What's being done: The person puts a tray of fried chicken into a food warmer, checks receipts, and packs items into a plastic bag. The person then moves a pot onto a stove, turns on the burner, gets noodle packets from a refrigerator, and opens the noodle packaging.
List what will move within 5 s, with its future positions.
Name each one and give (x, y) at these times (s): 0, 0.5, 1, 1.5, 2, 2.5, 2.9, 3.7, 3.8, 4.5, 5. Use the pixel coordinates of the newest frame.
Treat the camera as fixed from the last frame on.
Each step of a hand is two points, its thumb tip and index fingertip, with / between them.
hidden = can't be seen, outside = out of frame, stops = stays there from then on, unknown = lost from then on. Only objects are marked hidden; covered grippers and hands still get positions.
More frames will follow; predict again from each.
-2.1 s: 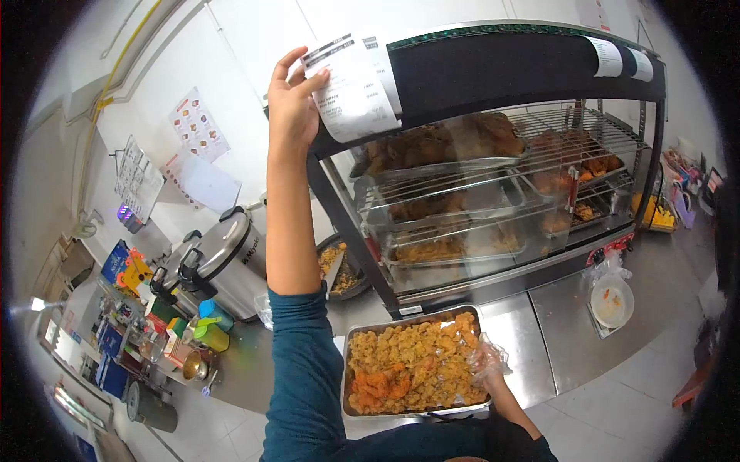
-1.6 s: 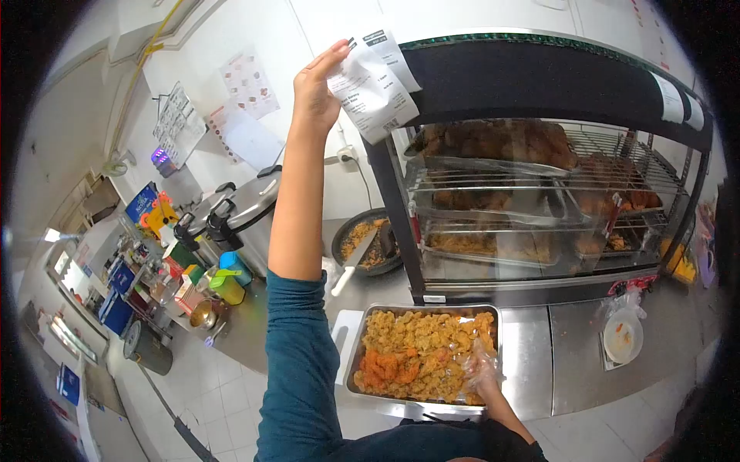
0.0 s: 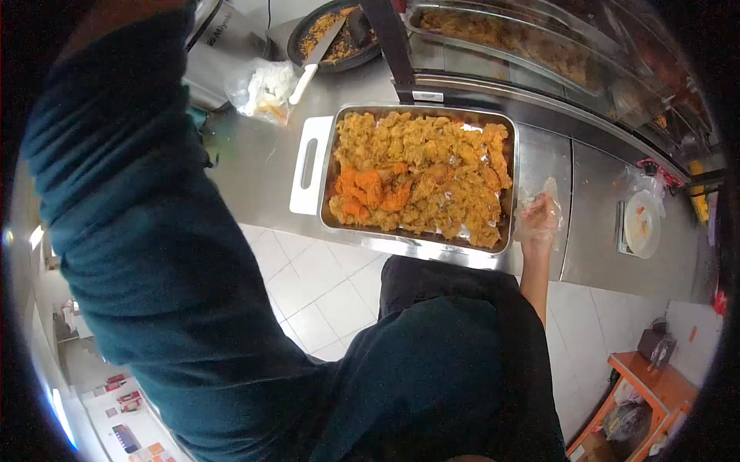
metal tray of fried chicken: (420, 178) (420, 178) (420, 178) (422, 177) (423, 174) (466, 118) (573, 83) (508, 14) (499, 9) outside outside
order receipt with QR code: hidden hidden hidden (312, 226) (328, 212) (382, 111) (489, 30) (469, 41) (459, 46) (477, 70) (554, 90)
sliding glass warmer door: (344, 12) (344, 12) (344, 12) (344, 12) (344, 12) (344, 12) (344, 12) (344, 12) (344, 12) (394, 21) (480, 23)

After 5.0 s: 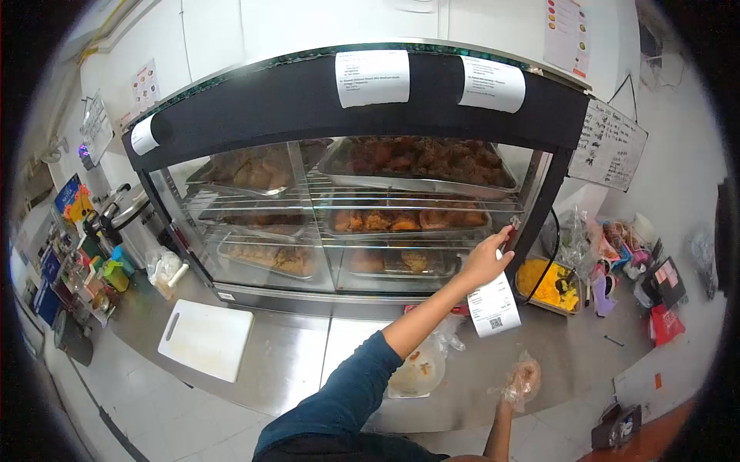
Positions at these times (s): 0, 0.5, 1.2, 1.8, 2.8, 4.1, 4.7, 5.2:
order receipt with QR code: (493, 305) (351, 403) (162, 356) (197, 285) (344, 435) (304, 409) (407, 434) outside
left hand: (511, 255)/(508, 224) (411, 395)/(438, 369) (158, 323)/(175, 309) (186, 258)/(188, 252) (344, 383)/(363, 359) (186, 114)/(177, 98) (179, 97)/(192, 78) (184, 100)/(180, 77)
right hand: (520, 365)/(526, 364) (486, 353)/(492, 339) (172, 322)/(188, 307) (188, 341)/(189, 330) (344, 437)/(383, 425) (306, 409)/(303, 396) (382, 454)/(446, 414) outside

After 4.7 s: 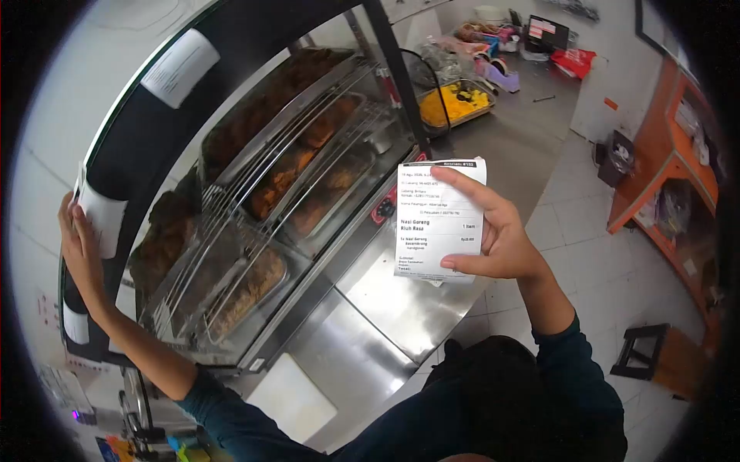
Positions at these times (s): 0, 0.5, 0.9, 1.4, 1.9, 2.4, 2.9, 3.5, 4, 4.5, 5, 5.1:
order receipt with QR code: (439, 221) (540, 187) (656, 164) (672, 168) (687, 153) hidden (706, 157) (710, 173) (705, 176) hidden hidden hidden
left hand: (77, 206)/(76, 194) (81, 221)/(67, 212) (600, 163)/(579, 138) (668, 145)/(666, 146) (688, 140)/(687, 147) unknown
right hand: (451, 262)/(438, 173) (544, 223)/(550, 136) (655, 190)/(660, 142) (675, 187)/(673, 173) (694, 163)/(695, 160) unknown

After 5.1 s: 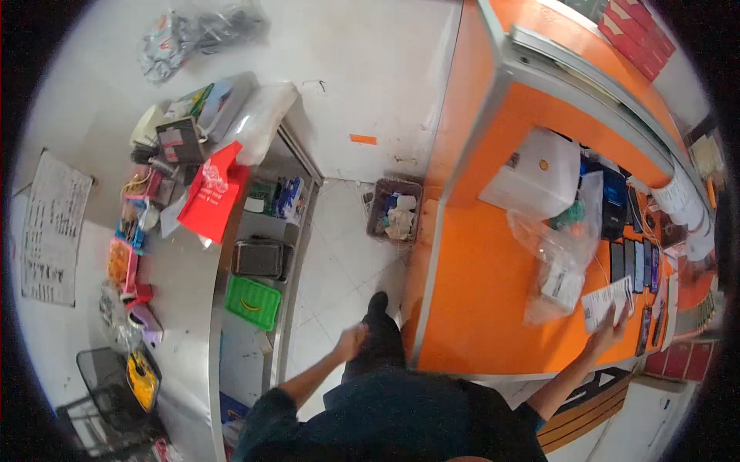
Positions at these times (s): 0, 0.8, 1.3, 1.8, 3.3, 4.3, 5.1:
order receipt with QR code: (607, 305) (481, 273) (233, 327) (178, 329) (170, 351) (207, 284) (195, 249)
left hand: (367, 326)/(365, 332) (379, 223)/(387, 217) (260, 363)/(258, 346) (143, 334)/(145, 330) (162, 335)/(155, 334) (196, 211)/(184, 183) (184, 162)/(173, 168)
right hand: (614, 306)/(624, 298) (489, 285)/(509, 262) (238, 320)/(228, 294) (181, 330)/(171, 309) (177, 353)/(168, 337) (211, 279)/(198, 261) (198, 244)/(195, 226)

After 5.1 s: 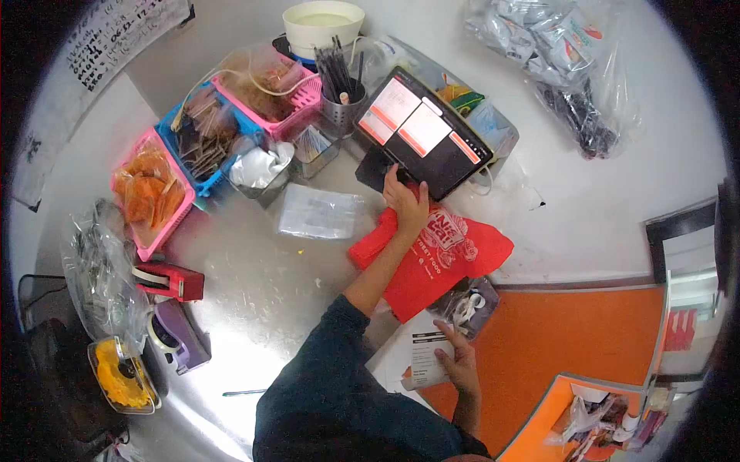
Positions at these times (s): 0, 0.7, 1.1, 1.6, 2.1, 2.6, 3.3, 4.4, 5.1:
order receipt with QR code: (430, 358) (420, 353) (422, 355) (433, 354) (536, 376) outside (566, 460) (566, 442) (562, 422)
left hand: (424, 182)/(394, 165) (419, 187)/(398, 162) (442, 183)/(428, 151) (441, 202)/(429, 172) (492, 388)/(507, 348) outside/(546, 458) (559, 461)/(558, 459) (546, 451)/(554, 438) (549, 432)/(553, 427)
right hand: (437, 354)/(440, 325) (426, 351)/(426, 324) (430, 352)/(430, 324) (444, 352)/(449, 325) (543, 380)/(566, 368) outside outside (581, 439)/(587, 431) (577, 412)/(579, 406)

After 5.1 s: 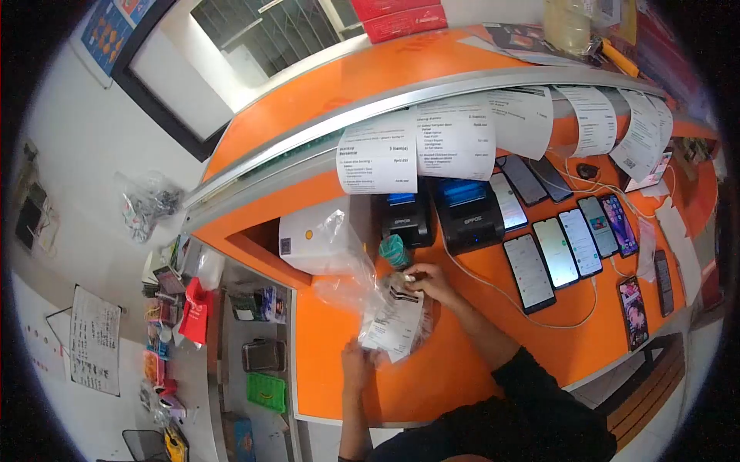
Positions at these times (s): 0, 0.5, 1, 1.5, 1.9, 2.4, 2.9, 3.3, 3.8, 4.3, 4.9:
curled white paper receipt: (523, 120) (523, 120) (537, 111) (436, 335) hidden hidden hidden hidden hidden hidden hidden
left hand: (374, 351)/(366, 342) (328, 351)/(312, 335) (524, 144)/(535, 105) (447, 341)/(449, 327) (257, 364)/(272, 362) (280, 307)/(284, 310) (300, 287)/(310, 286) (322, 391)/(335, 389) (312, 438)/(321, 420) outside outside
right hand: (406, 285)/(405, 275) (563, 343)/(547, 336) unknown

